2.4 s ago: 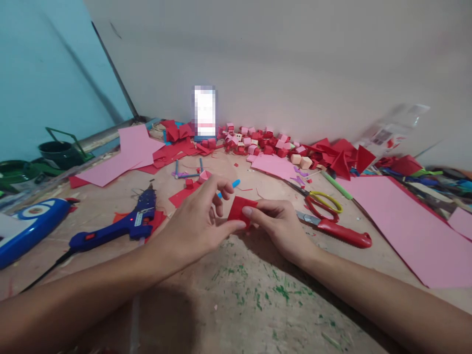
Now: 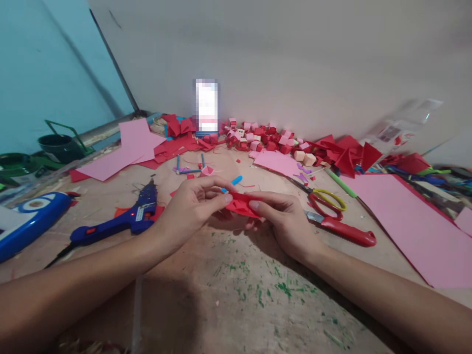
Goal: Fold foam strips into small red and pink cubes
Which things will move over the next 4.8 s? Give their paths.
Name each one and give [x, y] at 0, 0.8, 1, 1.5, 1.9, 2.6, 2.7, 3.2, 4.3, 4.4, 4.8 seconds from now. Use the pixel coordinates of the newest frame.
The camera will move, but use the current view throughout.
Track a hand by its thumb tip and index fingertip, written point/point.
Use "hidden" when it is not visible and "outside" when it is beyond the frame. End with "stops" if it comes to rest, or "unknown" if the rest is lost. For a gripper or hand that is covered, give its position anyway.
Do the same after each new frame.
left hand: [238, 195]/[239, 194] [242, 199]/[243, 198] [243, 199]/[243, 204] [244, 197]/[244, 210] [242, 199]/[245, 207] [241, 200]/[242, 207] [242, 201]/[242, 207] [233, 194]/[236, 199] [239, 196]/[237, 211] [237, 195]/[235, 211] [246, 205]/[246, 213]
right hand: [245, 203]/[240, 196] [245, 207]/[242, 196] [246, 205]/[242, 196] [246, 202]/[244, 204] [246, 199]/[242, 207] [246, 200]/[244, 209] [246, 201]/[244, 210] [247, 200]/[245, 209] [245, 203]/[241, 212] stops

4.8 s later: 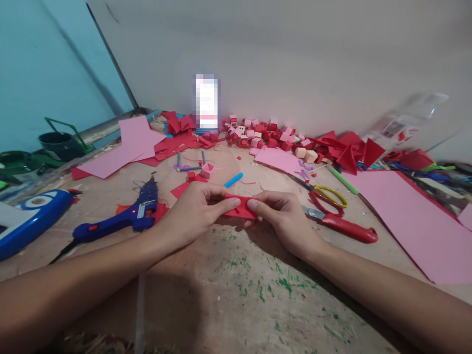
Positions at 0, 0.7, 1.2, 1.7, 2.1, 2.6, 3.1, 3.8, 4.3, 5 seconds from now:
small folded red paper square: [240, 207] [238, 214] [239, 218] [240, 217] [239, 215] [239, 213] [240, 213] [240, 213] [240, 213] [241, 209]
left hand: [246, 202]/[247, 210] [241, 199]/[238, 215] [241, 205]/[242, 217] [243, 204]/[243, 217] [241, 202]/[241, 216] [241, 197]/[240, 212] [244, 199]/[244, 210] [244, 201]/[245, 212] [242, 199]/[242, 211] [241, 202]/[243, 193]

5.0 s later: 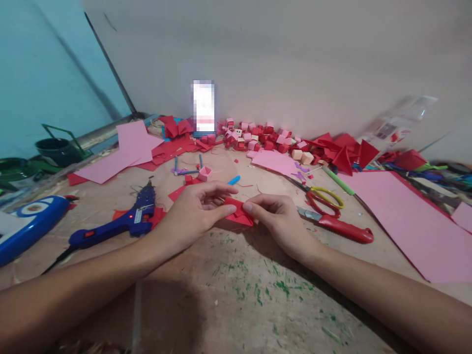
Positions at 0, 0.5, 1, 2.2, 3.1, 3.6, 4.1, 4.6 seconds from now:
left hand: [238, 205]/[240, 196] [233, 205]/[242, 201] [239, 202]/[241, 198] [236, 207]/[240, 202] [237, 204]/[239, 199] [235, 204]/[238, 196] [239, 208]/[241, 212] [237, 198]/[237, 206]
right hand: [242, 205]/[239, 215] [242, 205]/[238, 213] [243, 203]/[239, 203] [242, 207]/[239, 209] [243, 200]/[242, 214] [239, 209]/[235, 205] [239, 208]/[237, 218] [243, 201]/[245, 215]

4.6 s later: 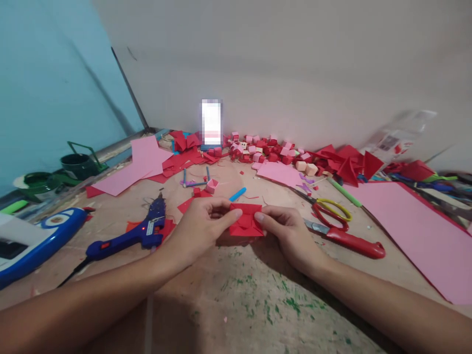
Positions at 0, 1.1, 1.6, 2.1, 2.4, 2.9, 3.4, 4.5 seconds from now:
small folded red paper square: [246, 219] [248, 219] [244, 219] [246, 224] [245, 221] [239, 211] [244, 213] [249, 225]
left hand: [245, 211]/[245, 218] [240, 209]/[238, 204] [240, 211]/[238, 208] [243, 211]/[241, 219] [240, 207]/[233, 203] [240, 206]/[238, 206] [244, 212]/[243, 213] [248, 212]/[247, 211]
right hand: [252, 214]/[253, 228] [250, 215]/[250, 224] [250, 216]/[248, 222] [250, 219]/[249, 226] [252, 219]/[251, 225] [258, 216]/[255, 221] [252, 216]/[253, 224] [253, 216]/[248, 215]

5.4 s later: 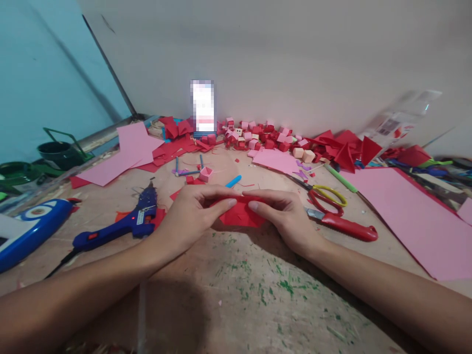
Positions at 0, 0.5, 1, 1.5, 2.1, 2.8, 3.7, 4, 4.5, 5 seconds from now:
left hand: [236, 201]/[244, 198] [239, 201]/[243, 200] [240, 204]/[243, 198] [237, 199]/[237, 209] [233, 193]/[232, 205] [230, 191]/[226, 201] [237, 201]/[241, 203] [236, 199]/[240, 199] [237, 204]/[237, 200] [239, 201]/[242, 201]
right hand: [248, 204]/[241, 194] [254, 207]/[242, 201] [242, 207]/[238, 207] [242, 209]/[241, 211] [244, 205]/[241, 215] [243, 205]/[241, 217] [241, 211]/[232, 200] [239, 212]/[233, 209] [243, 206]/[247, 203] [243, 207]/[244, 203]

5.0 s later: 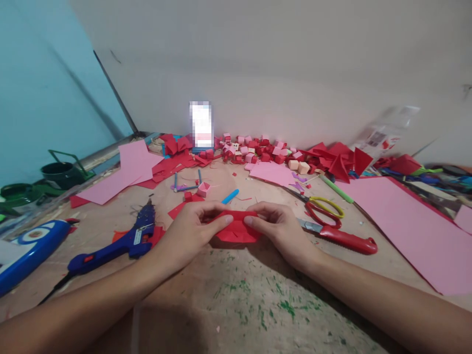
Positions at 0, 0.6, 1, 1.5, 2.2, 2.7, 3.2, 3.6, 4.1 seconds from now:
left hand: [237, 217]/[240, 217] [236, 216]/[241, 215] [234, 220]/[241, 217] [237, 216]/[241, 219] [234, 212]/[233, 224] [237, 216]/[235, 228] [237, 215]/[235, 228] [232, 211]/[232, 226] [236, 220]/[234, 233]
right hand: [241, 223]/[242, 219] [247, 220]/[240, 218] [240, 227]/[236, 220] [244, 222]/[236, 217] [242, 221]/[240, 227] [241, 220]/[241, 226] [241, 217]/[242, 227] [246, 212]/[244, 225] [248, 210]/[248, 224]

